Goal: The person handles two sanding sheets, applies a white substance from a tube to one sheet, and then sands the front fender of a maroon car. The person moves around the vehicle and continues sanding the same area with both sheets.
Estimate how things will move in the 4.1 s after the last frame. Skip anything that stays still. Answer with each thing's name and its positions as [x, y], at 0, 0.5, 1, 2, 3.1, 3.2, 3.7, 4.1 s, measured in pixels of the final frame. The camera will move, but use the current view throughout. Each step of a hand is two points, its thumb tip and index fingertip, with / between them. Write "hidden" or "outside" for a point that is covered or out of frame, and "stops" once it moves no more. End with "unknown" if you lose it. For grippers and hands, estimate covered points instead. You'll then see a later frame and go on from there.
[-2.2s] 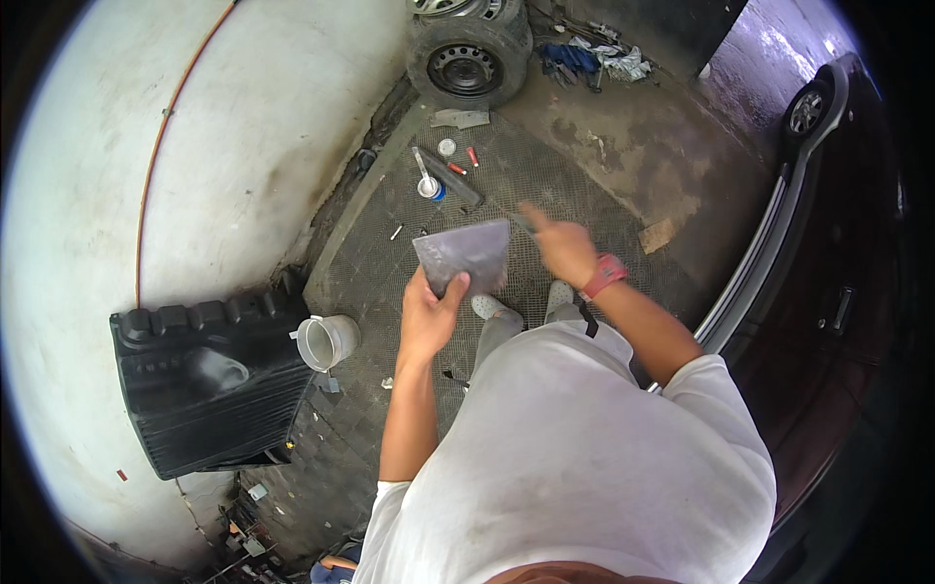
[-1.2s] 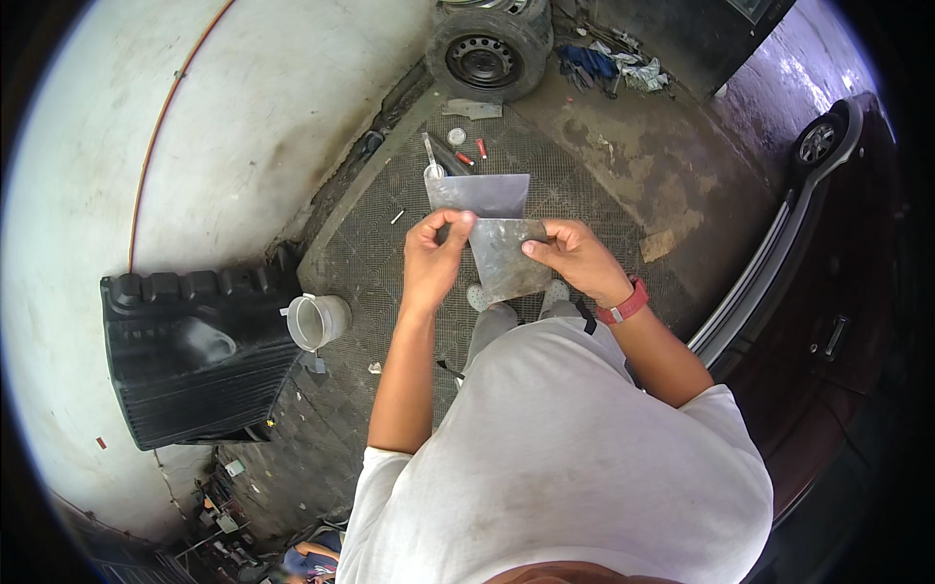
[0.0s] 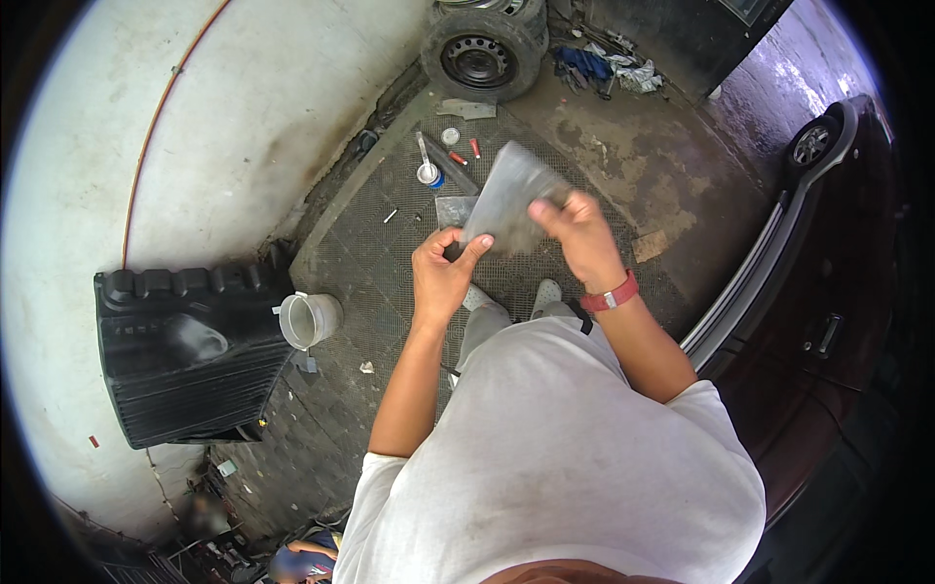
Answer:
square metal spreader sheet: [454, 212] [464, 232] [425, 253] [371, 220] [398, 176] [400, 176] [412, 174] [417, 169]
square metal spreader sheet: [514, 197] [531, 209] [493, 244] [389, 189] [379, 183] [381, 183] [392, 174] [396, 168]
left hand: [483, 236]/[476, 240] [451, 234]/[459, 226] [412, 253]/[411, 242] [357, 212]/[370, 212] [385, 180]/[388, 181] [387, 179]/[389, 181] [401, 173]/[403, 174] [404, 169]/[406, 169]
right hand: [542, 204]/[536, 185] [541, 203]/[538, 189] [493, 218]/[488, 214] [400, 187]/[400, 189] [421, 156]/[424, 155] [425, 162]/[426, 161] [432, 145]/[433, 145] [424, 151]/[426, 148]

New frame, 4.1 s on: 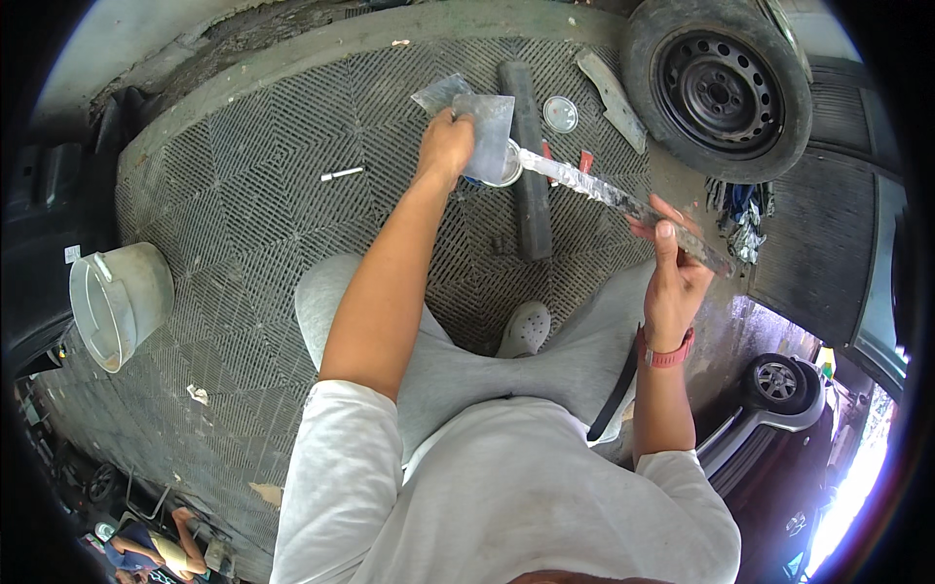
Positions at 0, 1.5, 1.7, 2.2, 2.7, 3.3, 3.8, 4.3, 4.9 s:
square metal spreader sheet: [486, 136] [513, 137] [539, 156] [541, 116] [506, 90] [550, 131] [475, 102] [463, 105] [506, 115]
square metal spreader sheet: [440, 95] [492, 78] [522, 85] [619, 103] [585, 185] [524, 76] [421, 83] [414, 82] [460, 81]
long metal stirring stick: [617, 200] [621, 161] [621, 161] [621, 161] hidden hidden [544, 146] [579, 163] [642, 178]
left hand: [465, 116]/[456, 110] [496, 106]/[501, 104] [527, 120]/[534, 119] [536, 98]/[533, 83] [488, 77]/[485, 65] [532, 100]/[537, 103] [458, 88]/[459, 87] [453, 96]/[450, 97] [497, 97]/[498, 100]
right hand: [663, 221]/[652, 201] [558, 136]/[533, 142] [575, 100]/[549, 94] [632, 146]/[630, 99] [601, 206]/[568, 157] [579, 114]/[578, 106] [563, 141]/[557, 140] [618, 161]/[608, 152] [718, 204]/[705, 185]

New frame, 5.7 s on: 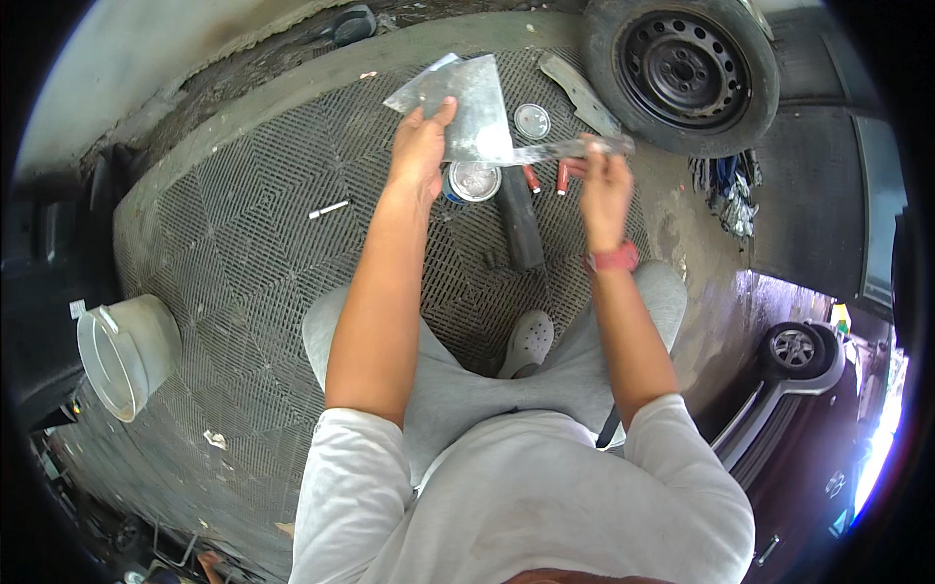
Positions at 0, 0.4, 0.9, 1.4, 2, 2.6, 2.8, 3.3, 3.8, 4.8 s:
square metal spreader sheet: [467, 111] [439, 111] [458, 128] [491, 121] [492, 134] [495, 140] [496, 140] [499, 139] [503, 142] [507, 144]
square metal spreader sheet: [415, 88] [393, 94] [419, 93] [452, 86] [451, 95] [458, 97] [460, 97] [464, 96] [472, 96] [490, 90]
long metal stirring stick: [562, 149] [613, 125] stops
red hardener tube: [562, 177] [557, 173] [553, 170] [613, 113] [551, 136] [550, 143] [553, 146] [553, 153] [557, 162] [559, 164]
left hand: [453, 97]/[458, 98] [425, 99]/[423, 98] [442, 113]/[437, 111] [478, 106]/[471, 106] [482, 116]/[480, 117] [485, 123]/[488, 125] [486, 123]/[492, 127] [490, 124]/[498, 127] [496, 126]/[505, 130] [495, 127]/[507, 128]
right hand: [594, 144]/[578, 148] [562, 133]/[549, 147] [530, 187]/[546, 179] [620, 133]/[607, 122] [570, 145]/[556, 152] [561, 143]/[550, 149] [557, 146]/[548, 151] [553, 160]/[549, 160] [553, 165]/[550, 164] [556, 169]/[560, 171]

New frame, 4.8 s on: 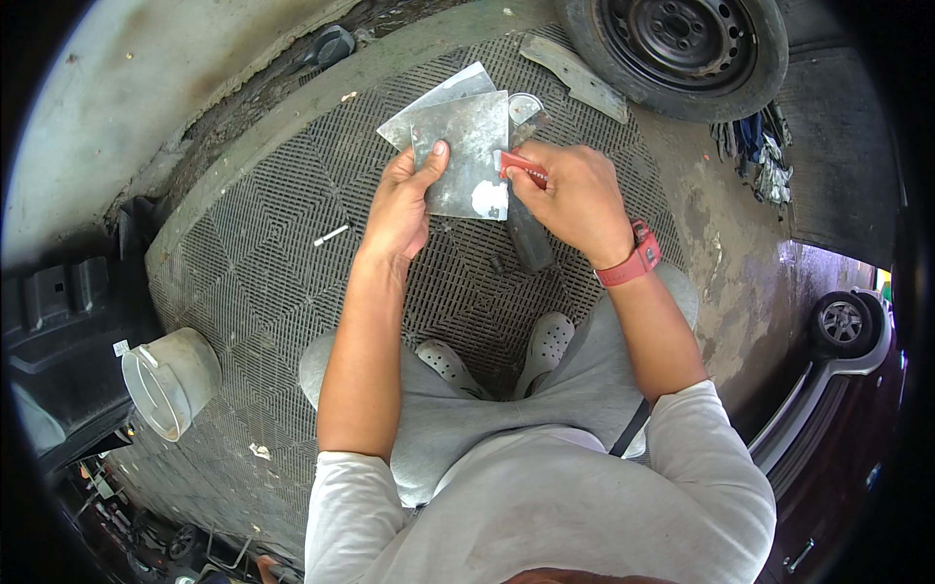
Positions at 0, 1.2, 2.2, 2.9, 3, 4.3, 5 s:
square metal spreader sheet: [462, 156] [453, 144] [446, 147] [559, 263] [574, 279] hidden hidden
square metal spreader sheet: [430, 102] [411, 96] [397, 109] [545, 147] [574, 139] hidden hidden
red hardener tube: [522, 168] [607, 103] [583, 91] [624, 143] [624, 143] hidden hidden
left hand: [442, 142]/[460, 138] [430, 131]/[445, 126] [425, 134]/[435, 132] [501, 221]/[526, 203] [521, 245]/[546, 224] unknown
right hand: [518, 175]/[526, 174] [597, 103]/[586, 96] [574, 96]/[566, 99] [595, 159]/[573, 142] [608, 154]/[591, 133] unknown

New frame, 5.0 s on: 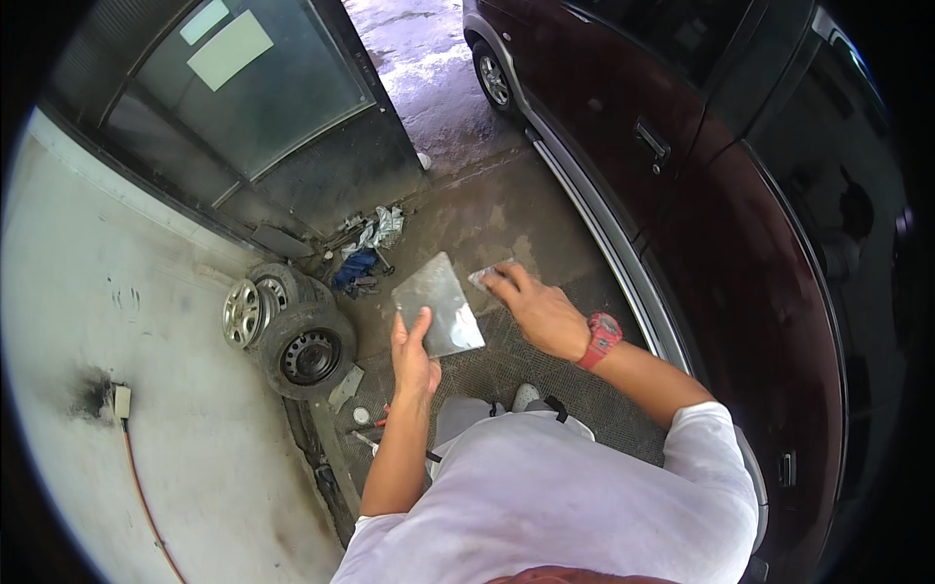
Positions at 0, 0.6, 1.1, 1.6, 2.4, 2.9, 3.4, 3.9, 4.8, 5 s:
square metal spreader sheet: [438, 307] [421, 162] [433, 89] [470, 59] [455, 14] [433, 11] [405, 7] outside outside outside
square metal spreader sheet: [494, 273] [503, 199] [427, 113] [466, 73] [474, 16] [453, 1] outside outside outside outside
left hand: [424, 308]/[418, 290] [412, 162]/[403, 159] [392, 83]/[366, 81] outside [448, 16]/[450, 17] [428, 5]/[433, 7] [400, 4]/[392, 7] outside outside outside
right hand: [516, 308]/[484, 277] [510, 183]/[512, 169] [440, 103]/[442, 104] [477, 66]/[480, 69] [463, 22]/[467, 23] outside [424, 2]/outside outside outside outside

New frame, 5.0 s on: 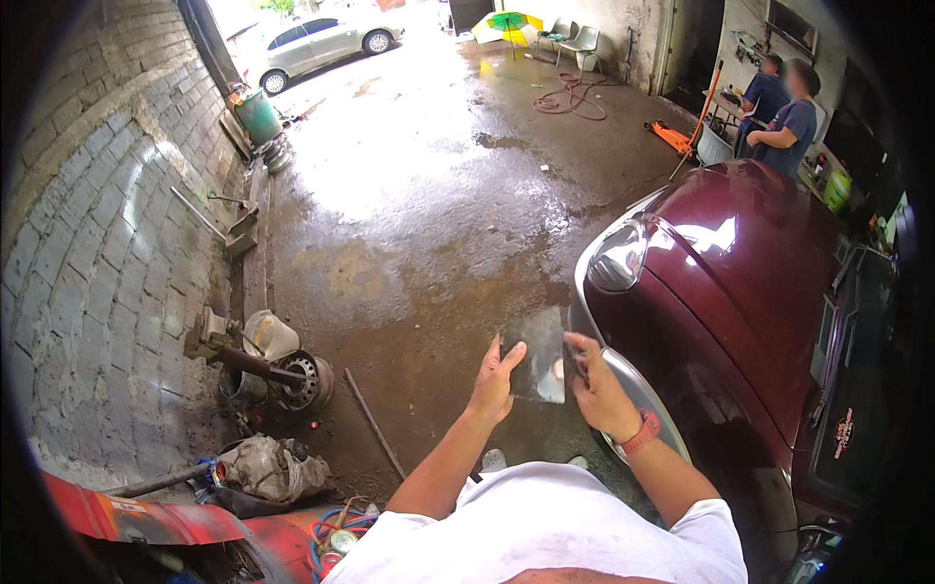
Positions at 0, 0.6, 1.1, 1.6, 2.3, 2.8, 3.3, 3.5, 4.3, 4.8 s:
square metal spreader sheet: [532, 353] [579, 378] [546, 342] [538, 350] [532, 328] [546, 323] [568, 346] [568, 351] [541, 324] [549, 333]
square metal spreader sheet: [576, 355] [638, 371] [618, 365] [614, 344] [588, 373] [612, 355] [647, 346] [625, 375] [581, 360] [628, 321]
left hand: [521, 345]/[521, 328] [577, 363]/[577, 342] [543, 341]/[517, 321] [528, 347]/[503, 320] [521, 331]/[503, 317] [527, 319]/[506, 301] [555, 343]/[555, 321] [558, 351]/[566, 328] [536, 333]/[529, 316] [530, 328]/[522, 310]
right hand: [572, 380]/[564, 340] [644, 363]/[637, 344] [609, 401]/[584, 383] [612, 382]/[596, 349] [596, 405]/[572, 386] [618, 364]/[611, 330] [652, 339]/[642, 318] [630, 364]/[621, 342] [592, 402]/[564, 382] [631, 354]/[607, 329]

